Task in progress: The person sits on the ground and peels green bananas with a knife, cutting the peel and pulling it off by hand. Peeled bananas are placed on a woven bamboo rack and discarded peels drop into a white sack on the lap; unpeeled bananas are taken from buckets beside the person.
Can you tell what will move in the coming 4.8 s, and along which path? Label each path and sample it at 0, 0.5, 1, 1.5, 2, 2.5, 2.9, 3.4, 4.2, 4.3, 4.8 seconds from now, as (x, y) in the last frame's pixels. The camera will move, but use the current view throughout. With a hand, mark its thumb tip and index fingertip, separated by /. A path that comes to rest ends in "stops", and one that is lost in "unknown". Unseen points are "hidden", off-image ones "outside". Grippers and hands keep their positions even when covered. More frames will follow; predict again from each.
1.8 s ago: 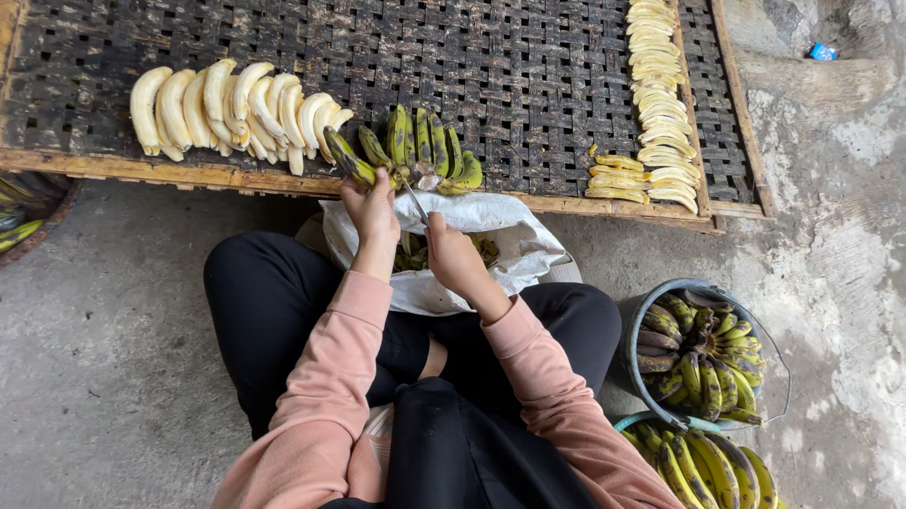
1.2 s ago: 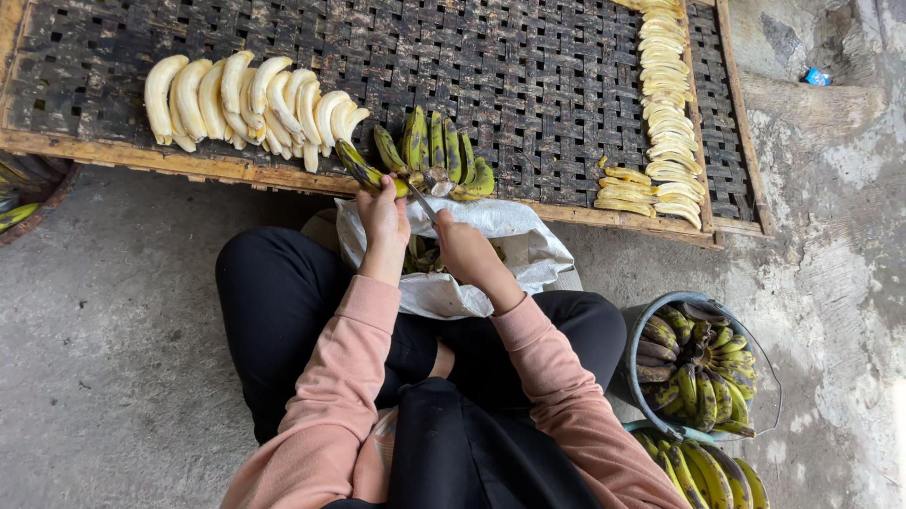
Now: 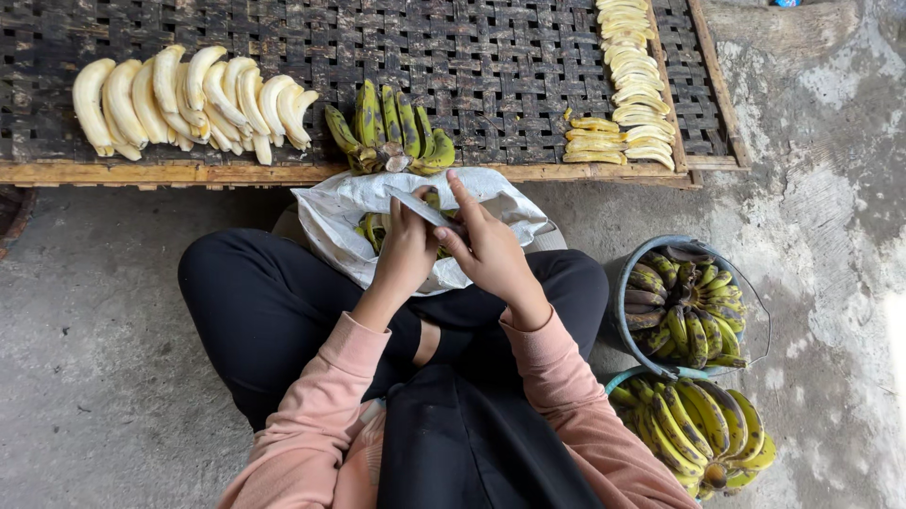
kitchen knife: (432, 216) (429, 227) (468, 230) (461, 234) (470, 217) (448, 257) (447, 254) (484, 214) (479, 215) (491, 206) (493, 194)
small green banana: (429, 212) (435, 223) (437, 226) (427, 215) (408, 212) (443, 222) (445, 216) (433, 231) (425, 217) (440, 224) (442, 227)
left hand: (438, 224)/(428, 190) (423, 225)/(426, 198) (433, 230)/(439, 214) (429, 219)/(436, 203) (378, 200)/(401, 195) (425, 204)/(458, 213) (432, 199)/(454, 203) (427, 213)/(442, 190) (412, 207)/(429, 199) (424, 213)/(440, 205) (434, 211)/(447, 205)
right hand: (440, 232)/(454, 173) (434, 242)/(448, 203) (481, 207)/(452, 224) (476, 208)/(444, 225) (471, 220)/(479, 211) (452, 278)/(443, 219) (459, 269)/(447, 234) (493, 213)/(472, 196) (468, 220)/(467, 199) (460, 214)/(462, 198) (462, 203)/(458, 204)

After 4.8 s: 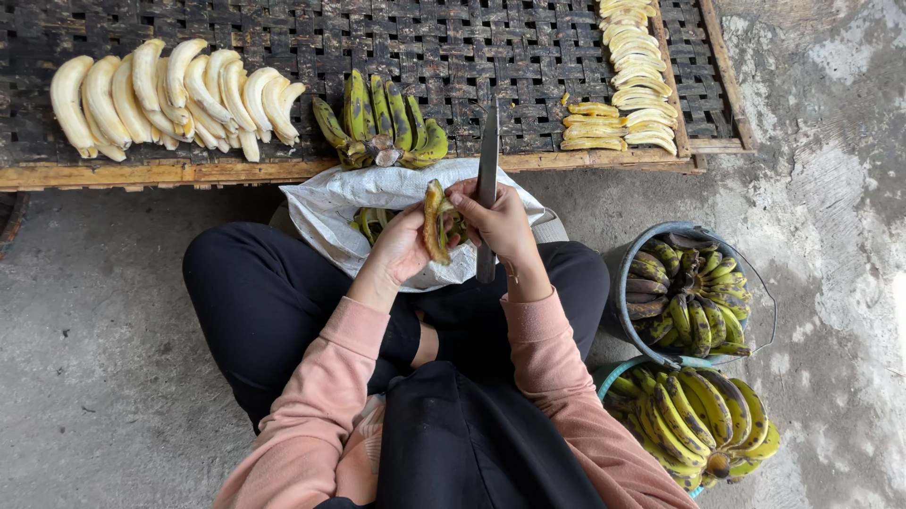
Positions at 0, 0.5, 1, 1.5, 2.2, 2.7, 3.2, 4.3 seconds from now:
kitchen knife: (487, 187) (484, 207) (473, 195) (517, 195) (493, 215) (458, 240) (463, 238) (470, 224)
small green banana: (436, 222) (395, 198) (432, 216) (399, 205) (458, 215) (436, 173) (443, 175) (452, 200)
left hand: (428, 205)/(441, 198) (380, 187)/(383, 172) (427, 196)/(428, 194) (378, 194)/(382, 197) (437, 207)/(448, 217) (386, 129)/(432, 112) (412, 132)/(442, 124) (416, 157)/(447, 149)
right hand: (455, 198)/(451, 198) (465, 209)/(469, 195) (444, 208)/(446, 202) (484, 206)/(486, 202) (467, 236)/(477, 216) (469, 259)/(468, 206) (472, 257)/(463, 210) (474, 238)/(470, 197)

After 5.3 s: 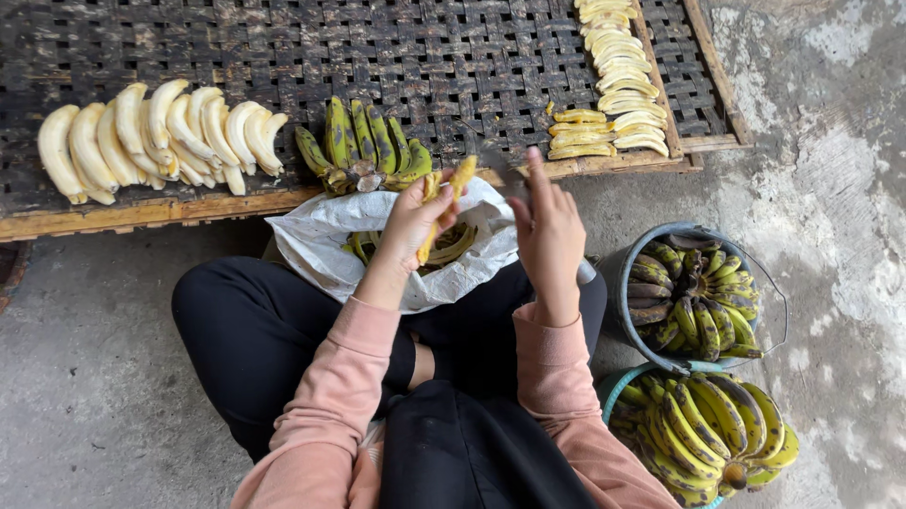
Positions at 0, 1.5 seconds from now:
kitchen knife: (524, 187) (514, 212)
small green banana: (313, 153) (275, 144)
left hand: (454, 193)/(460, 181) (325, 138)/(300, 125)
right hand: (506, 200)/(534, 150) (498, 220)/(520, 179)

